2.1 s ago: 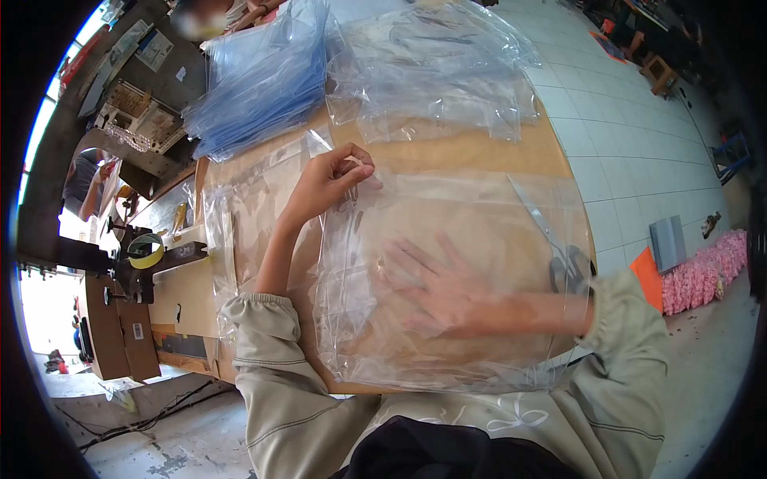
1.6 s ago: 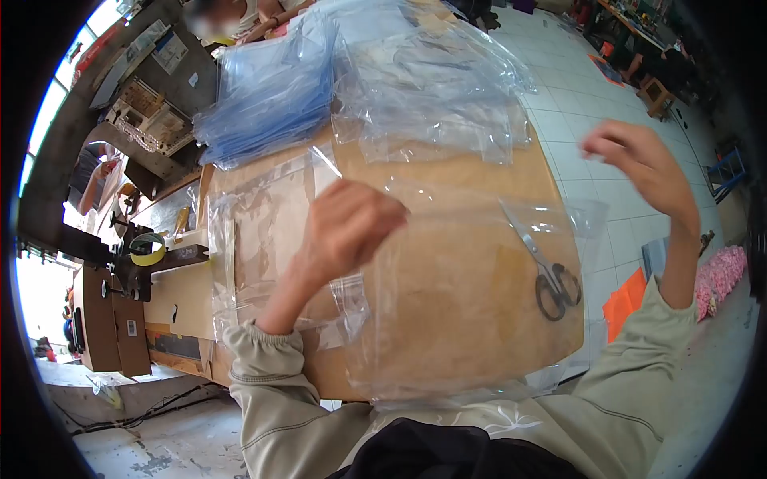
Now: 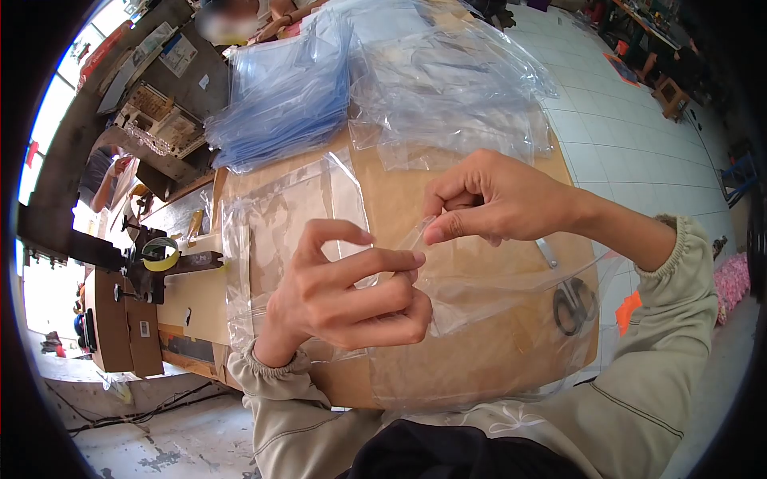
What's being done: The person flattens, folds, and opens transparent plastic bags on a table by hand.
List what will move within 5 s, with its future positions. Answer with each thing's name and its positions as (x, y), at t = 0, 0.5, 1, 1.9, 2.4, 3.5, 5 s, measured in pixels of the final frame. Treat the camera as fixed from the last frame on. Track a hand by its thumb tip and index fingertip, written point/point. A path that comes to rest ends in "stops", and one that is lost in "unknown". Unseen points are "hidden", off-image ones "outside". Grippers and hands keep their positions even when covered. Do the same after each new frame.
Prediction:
clear plastic bag: (482, 317) (477, 313) (466, 296) (440, 325) (429, 339) (349, 275) (300, 270)
left hand: (396, 283)/(388, 316) (429, 269)/(404, 242) (377, 194)/(363, 210) (294, 230)/(308, 229) (308, 250)/(329, 262) (203, 295)/(216, 281) (248, 331)/(235, 316)
right hand: (428, 241)/(445, 242) (426, 216)/(437, 225) (556, 236)/(539, 213) (556, 236)/(556, 224) (546, 248)/(544, 251) (429, 82)/(403, 26) (370, 356)/(326, 345)

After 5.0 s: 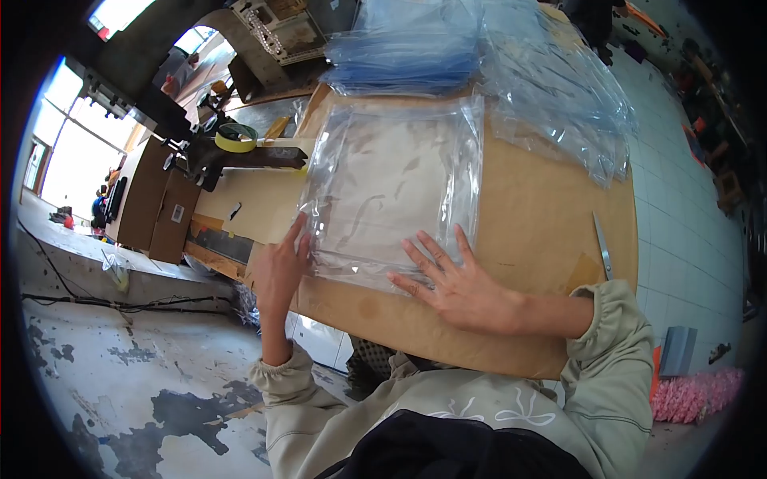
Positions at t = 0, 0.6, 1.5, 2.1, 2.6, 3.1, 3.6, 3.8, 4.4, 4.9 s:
clear plastic bag: hidden hidden hidden hidden hidden hidden hidden hidden (565, 92) (662, 154)
left hand: (307, 237)/(299, 218) (393, 196)/(385, 159) (368, 228)/(364, 195) (380, 244)/(361, 200) (378, 241)/(360, 198) (375, 240)/(361, 198) (480, 174)/(464, 118) (475, 189)/(473, 140) (481, 188)/(475, 141) (519, 142)/(464, 46)
right hand: (431, 296)/(394, 270) (386, 286)/(372, 236) (401, 316)/(371, 295) (411, 151)/(415, 116) (485, 98)/(484, 103) (469, 120)/(438, 103) (467, 124)/(471, 117) (513, 77)/(506, 63) (580, 50)/(580, 39) unknown

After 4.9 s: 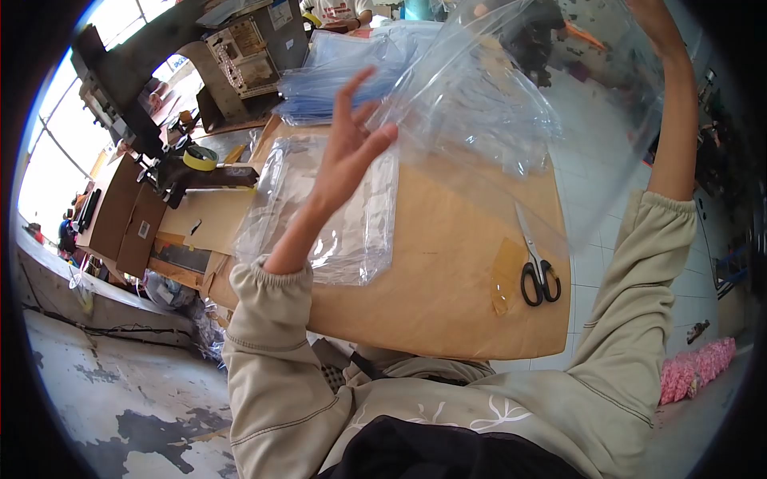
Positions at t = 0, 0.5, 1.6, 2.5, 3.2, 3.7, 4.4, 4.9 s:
clear plastic bag: (527, 114) (489, 245) (479, 236) (478, 239) (484, 242) (490, 244) (502, 250) (481, 245)
left hand: (398, 126)/(365, 71) (404, 302)/(417, 290) (416, 325)/(444, 297) (429, 338)/(438, 313) (434, 317)/(436, 313) (442, 313)/(439, 316) (474, 321)/(469, 324) (460, 335)/(456, 341)
right hand: outside (455, 307)/(436, 264) (478, 314)/(475, 307) (444, 319)/(441, 287) (447, 351)/(451, 342) (483, 345)/(481, 331) (462, 213)/(450, 185) (412, 207)/(412, 180)

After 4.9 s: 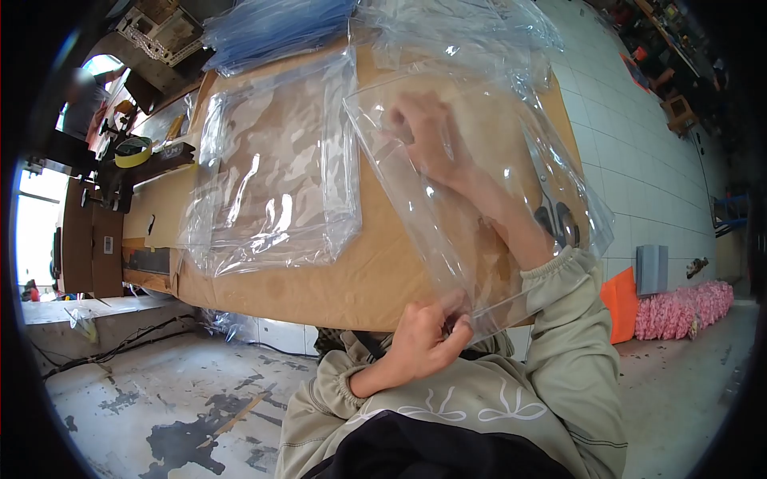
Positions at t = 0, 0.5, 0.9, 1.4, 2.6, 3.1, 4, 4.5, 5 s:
clear plastic bag: (479, 192) (480, 194) (487, 195) (480, 189) (494, 191) (482, 195) (491, 206) (490, 214) (487, 209)
left hand: (460, 318)/(455, 324) (452, 316)/(450, 316) (433, 286)/(431, 276) (408, 263)/(419, 253) (404, 180)/(391, 110) (372, 98)/(382, 83) (380, 142)/(389, 113) (361, 188)/(381, 156) (453, 307)/(427, 242)
right hand: (382, 145)/(376, 110) (396, 129)/(383, 92) (403, 111)/(403, 84) (400, 125)/(392, 91) (398, 122)/(393, 84) (392, 140)/(379, 101) (404, 188)/(394, 154) (430, 347)/(424, 284) (457, 353)/(440, 324)

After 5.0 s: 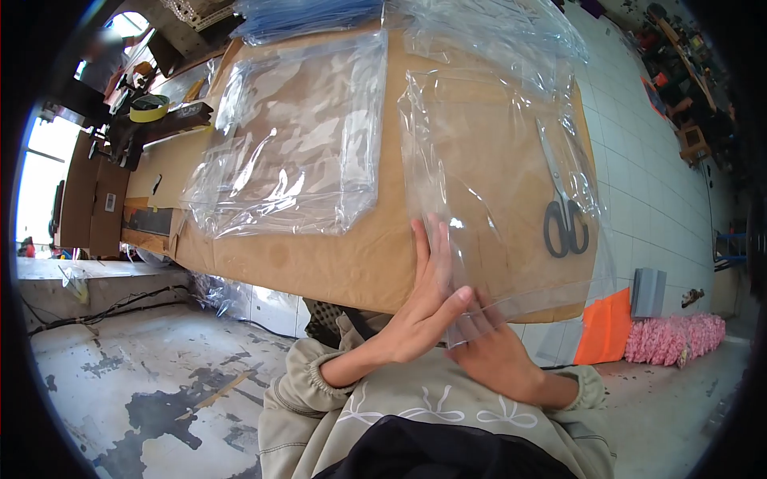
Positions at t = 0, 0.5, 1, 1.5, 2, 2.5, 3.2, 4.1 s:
clear plastic bag: (503, 198) (501, 193) (496, 195) (495, 198) (493, 193) (492, 194) (489, 186) (497, 191)
left hand: (462, 290)/(441, 223) (480, 318)/(439, 237) (465, 347)/(455, 270) (482, 347)/(451, 268) (448, 317)/(431, 310) (440, 308)/(431, 281) (477, 233)/(484, 176) (480, 230)/(482, 173)
right hand: (457, 343)/(444, 311) (420, 94)/(407, 75) (395, 114)/(410, 101) (397, 81)/(414, 79) (386, 89)/(420, 90) (388, 89)/(411, 82) (431, 66)/(432, 75) (541, 311)/(541, 300)

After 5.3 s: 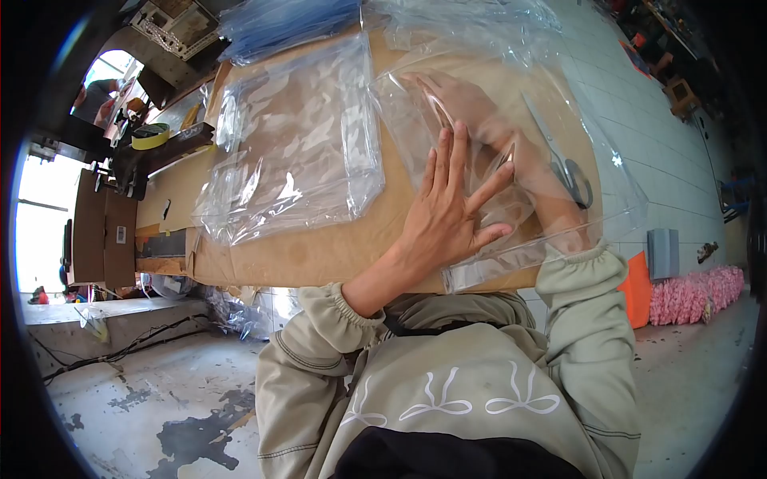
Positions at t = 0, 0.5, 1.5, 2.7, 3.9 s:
left hand: (512, 228)/(512, 162) (510, 228)/(506, 160) (509, 231)/(502, 159) (473, 113)/(450, 68) (457, 126)/(464, 91)
right hand: (464, 149)/(454, 119) (432, 119)/(423, 92) (439, 161)/(432, 133) (477, 79)/(477, 45) (651, 244)/(651, 212)

